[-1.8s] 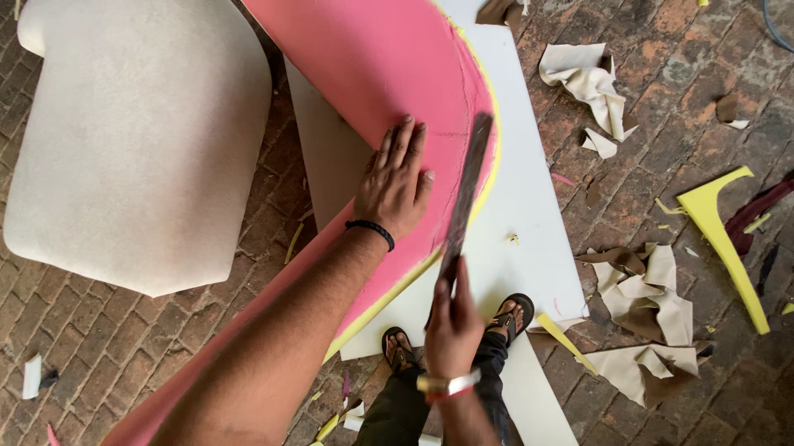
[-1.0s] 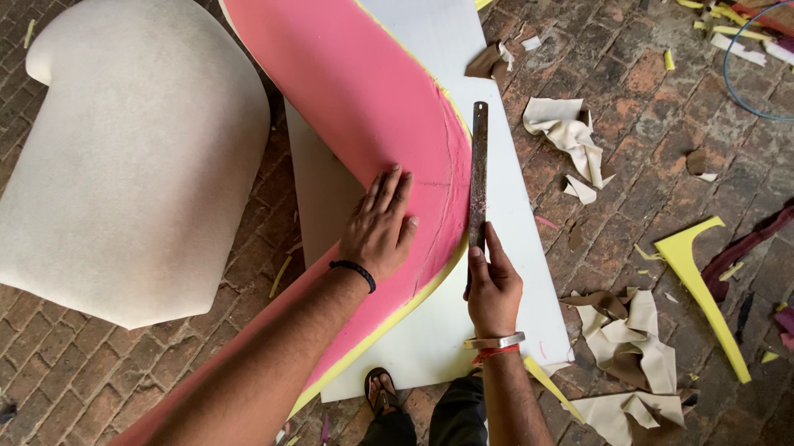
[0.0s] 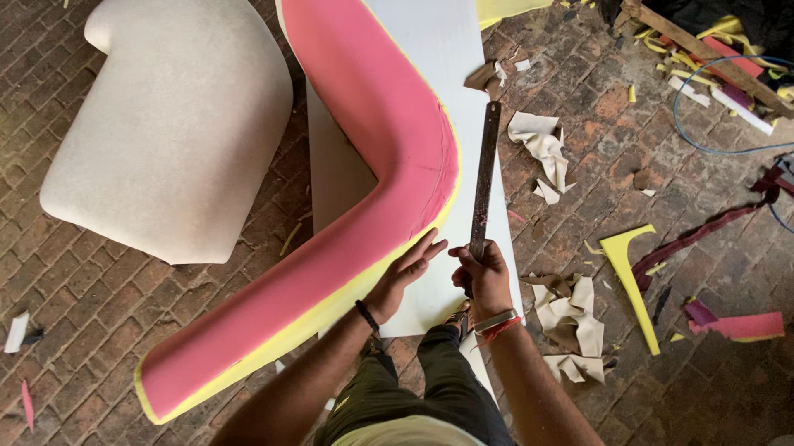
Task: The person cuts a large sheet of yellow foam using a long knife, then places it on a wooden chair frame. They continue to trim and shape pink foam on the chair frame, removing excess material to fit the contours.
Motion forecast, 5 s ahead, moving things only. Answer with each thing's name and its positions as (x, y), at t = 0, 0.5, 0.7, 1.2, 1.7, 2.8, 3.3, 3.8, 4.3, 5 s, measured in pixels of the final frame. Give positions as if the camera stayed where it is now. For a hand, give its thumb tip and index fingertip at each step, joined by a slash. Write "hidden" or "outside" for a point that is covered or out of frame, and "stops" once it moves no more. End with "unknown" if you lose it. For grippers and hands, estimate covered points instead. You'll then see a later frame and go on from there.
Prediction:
long metal saw blade knife: (485, 183) (487, 189) (474, 179) (462, 175) (467, 185) (526, 180) (571, 82) (528, 42) (502, 77) (506, 107)
left hand: (423, 262)/(430, 231) (431, 294)/(424, 230) (416, 306)/(416, 235) (387, 311)/(403, 243) (383, 314)/(401, 246) (463, 298)/(473, 251) (544, 198)/(524, 159) (538, 154)/(502, 121) (490, 197)/(487, 180) (363, 172)/(390, 183)
right hand: (462, 250)/(466, 252) (453, 236)/(431, 235) (439, 227)/(416, 234) (433, 234)/(408, 228) (428, 223)/(407, 234) (488, 225)/(467, 248) (536, 139)/(521, 162) (510, 101)/(497, 127) (492, 139)/(488, 161) (489, 183)/(487, 192)

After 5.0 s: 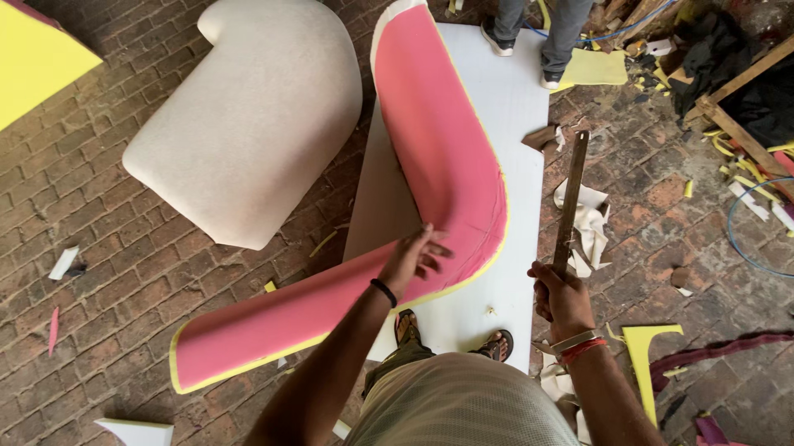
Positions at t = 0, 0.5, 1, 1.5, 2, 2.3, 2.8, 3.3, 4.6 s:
long metal saw blade knife: (571, 204) (416, 166) (501, 165) (589, 171) (533, 185) (516, 188) (510, 186) (519, 187) (598, 185)
left hand: (424, 229)/(442, 239) (398, 229)/(442, 232) (420, 245)/(470, 249) (534, 259)/(550, 255) (522, 274)/(519, 270) (499, 268)/(496, 265) (482, 270)/(484, 262) (487, 265)/(489, 269) (542, 264)/(556, 252)
right hand: (537, 268)/(532, 275) (415, 232)/(399, 248) (482, 222)/(467, 231) (569, 229)/(550, 238) (537, 250)/(520, 258) (522, 248)/(504, 254) (514, 245)/(498, 252) (523, 248)/(506, 255) (585, 253)/(575, 243)

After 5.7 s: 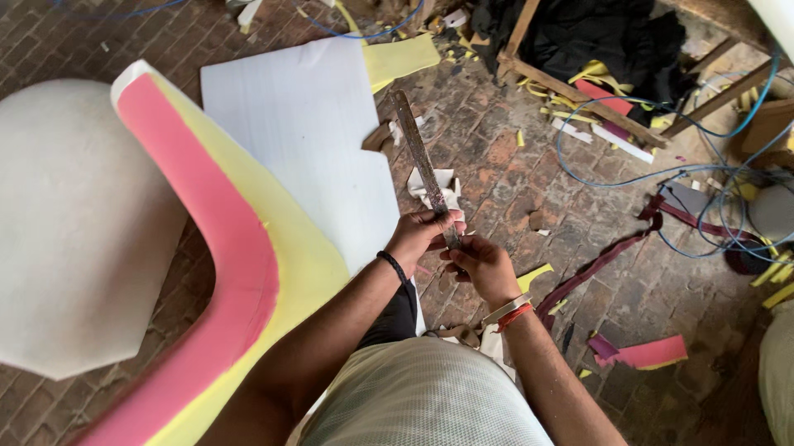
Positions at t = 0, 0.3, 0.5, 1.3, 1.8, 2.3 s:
long metal saw blade knife: (426, 173) (447, 107) (461, 87) outside outside outside
left hand: (450, 216)/(457, 217) (466, 154)/(474, 157) (476, 136)/(484, 140) (610, 21)/(612, 27) outside outside
right hand: (455, 250)/(451, 246) (466, 189)/(462, 189) (477, 165)/(472, 172) (612, 54)/(603, 60) outside outside

